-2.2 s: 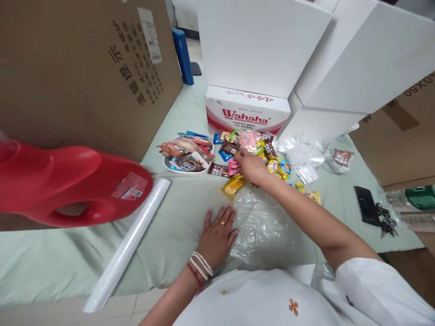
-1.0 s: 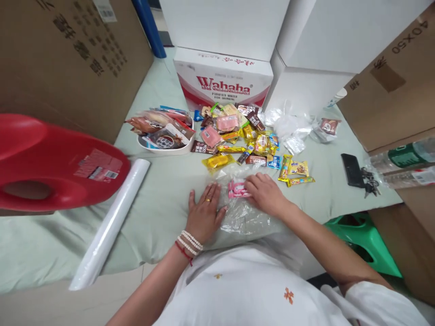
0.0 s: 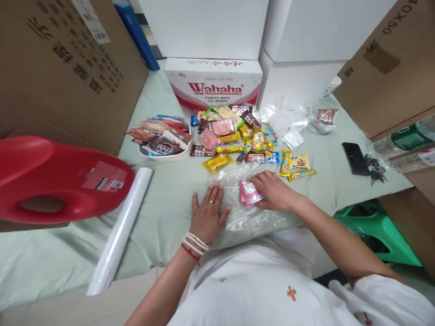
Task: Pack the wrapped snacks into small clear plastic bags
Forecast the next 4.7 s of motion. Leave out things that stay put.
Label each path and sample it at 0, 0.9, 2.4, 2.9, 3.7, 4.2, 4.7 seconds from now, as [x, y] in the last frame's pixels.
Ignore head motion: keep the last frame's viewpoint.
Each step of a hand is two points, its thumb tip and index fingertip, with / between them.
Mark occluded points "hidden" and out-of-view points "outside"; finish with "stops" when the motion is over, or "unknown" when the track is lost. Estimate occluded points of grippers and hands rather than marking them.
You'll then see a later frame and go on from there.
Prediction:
bright pink snack packets: [249, 192] [241, 195] [241, 195] [241, 195] [242, 195] [242, 196] [243, 198]
clear plastic wrap sheet: [248, 203] [243, 203] [236, 212] [240, 195] [237, 185] [238, 187] [238, 196]
left hand: [227, 206]/[224, 187] [216, 209]/[204, 207] [199, 230]/[200, 230] [214, 217]/[215, 219] [233, 204]/[242, 195] stops
right hand: [259, 201]/[249, 182] [275, 226]/[268, 213] [260, 220]/[250, 196] [270, 197]/[264, 200] [236, 171]/[232, 158] [238, 177]/[238, 179] [248, 199]/[237, 194]

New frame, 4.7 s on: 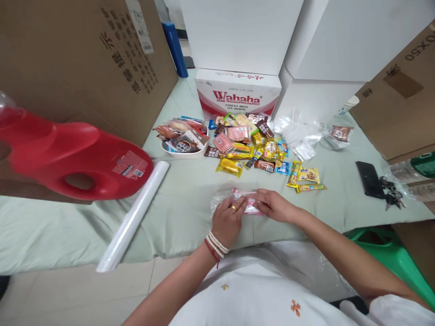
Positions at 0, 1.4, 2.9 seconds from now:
bright pink snack packets: [249, 203] [246, 198] [243, 195]
clear plastic wrap sheet: [245, 199] [259, 198] [242, 195]
left hand: [240, 210]/[249, 201] [246, 210]/[247, 203] [209, 217]/[214, 218]
right hand: [255, 204]/[244, 198] [252, 214]/[245, 216] [229, 211]/[234, 195]

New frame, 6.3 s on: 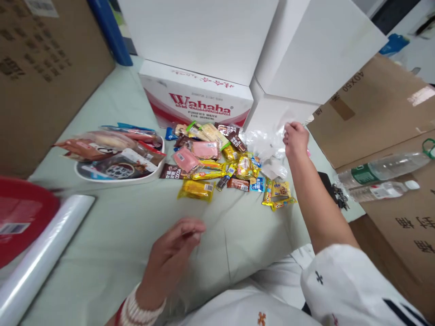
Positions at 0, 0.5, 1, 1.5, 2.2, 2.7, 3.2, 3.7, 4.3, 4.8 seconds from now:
clear plastic wrap sheet: [288, 131] [231, 215] [245, 203] [221, 218] [222, 204] [241, 217] [241, 208] [241, 214] [224, 224] [227, 213]
left hand: [199, 231]/[202, 232] [226, 213]/[222, 212] [227, 220]/[224, 205] [227, 223]/[222, 219] [204, 200]/[199, 207] [213, 215]/[207, 189] [204, 201]/[216, 207] [215, 211]/[219, 213] [191, 209]/[188, 219] [210, 228]/[211, 216]
right hand: [281, 124]/[286, 127] [236, 208]/[238, 207] [259, 205]/[265, 205] [240, 220]/[244, 202] [284, 229]/[281, 223] [244, 204]/[245, 203] [252, 194]/[254, 192] [263, 196]/[263, 193] [252, 208]/[253, 209] [250, 199]/[254, 202]

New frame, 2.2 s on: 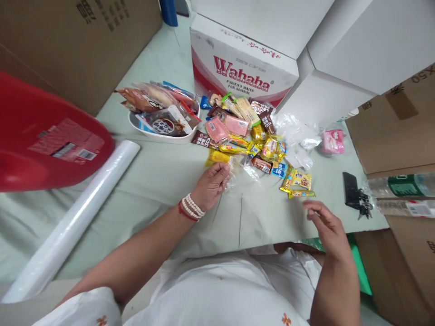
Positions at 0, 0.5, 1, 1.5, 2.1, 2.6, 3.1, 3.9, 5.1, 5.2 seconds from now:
clear plastic wrap sheet: [245, 177] [260, 195] [261, 188] [261, 192] [247, 198] [251, 190] [257, 192] [254, 192] [243, 201] [242, 203]
left hand: [234, 167]/[224, 175] [236, 185]/[233, 161] [232, 170]/[240, 179] [241, 180]/[242, 185] [218, 174]/[214, 183] [231, 195]/[233, 186] [224, 203]/[230, 189] [226, 184]/[229, 174] [188, 196]/[200, 181] [191, 196]/[202, 185]
right hand: [302, 215]/[298, 209] [268, 182]/[267, 182] [277, 175]/[277, 174] [288, 178]/[287, 177] [275, 187]/[274, 189] [271, 181]/[273, 184] [288, 192]/[286, 186] [237, 207]/[234, 202] [208, 250]/[199, 231] [207, 249]/[198, 229]

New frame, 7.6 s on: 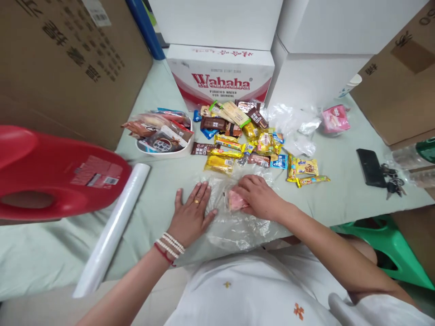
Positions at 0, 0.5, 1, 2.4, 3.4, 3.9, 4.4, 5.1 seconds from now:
clear plastic wrap sheet: [238, 213] [238, 213] [238, 213] [234, 188] [227, 196] [238, 193] [241, 197] [216, 190]
pale pink snack packets: [237, 200] [250, 190] [234, 196] [235, 194] [226, 196] [234, 194] [234, 195] [216, 190]
left hand: [215, 210]/[213, 187] [217, 214]/[211, 188] [195, 229]/[215, 211] [216, 204]/[230, 192] [208, 190]/[202, 186] [233, 198]/[233, 193] [234, 211]/[236, 190] [203, 209]/[210, 204]
right hand: [241, 208]/[232, 189] [251, 199]/[244, 182] [255, 229]/[244, 202] [238, 175]/[235, 179] [242, 205]/[226, 206] [240, 208]/[232, 213] [263, 199]/[264, 198] [212, 194]/[224, 186]

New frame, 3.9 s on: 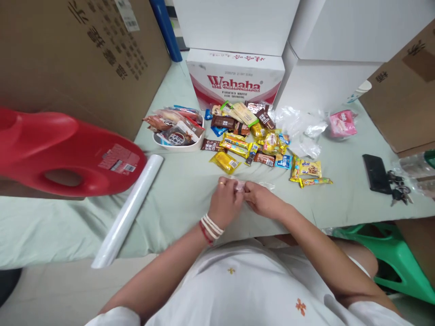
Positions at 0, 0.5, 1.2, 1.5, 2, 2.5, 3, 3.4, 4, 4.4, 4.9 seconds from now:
clear plastic wrap sheet: [243, 187] [246, 192] [223, 183] [230, 180] [270, 192] [379, 116] [355, 115] stops
pale pink snack packets: [239, 187] [239, 189] [223, 183] [230, 180] [270, 192] [379, 116] [355, 114] stops
clear plastic wrap sheet: [304, 147] [304, 147] [304, 147] [304, 147] [304, 147] [304, 147] [304, 147] [304, 145] [253, 184] [268, 167] [246, 173]
left hand: [238, 192]/[238, 187] [238, 205]/[241, 185] [210, 200]/[217, 195] [213, 189]/[215, 190] [261, 198]/[263, 190] [243, 180]/[245, 181] [244, 181]/[246, 182] [241, 179]/[243, 185] [245, 178]/[246, 182] [239, 175]/[235, 178] [239, 176]/[236, 176]
right hand: [245, 202]/[237, 206] [266, 195]/[268, 195] [219, 187]/[230, 181] [232, 191]/[231, 185] [278, 193]/[274, 185] [387, 107]/[378, 107] [365, 104]/[368, 99] [317, 142]/[317, 141] [262, 180]/[261, 182] [306, 147]/[308, 148] [247, 175]/[252, 177]

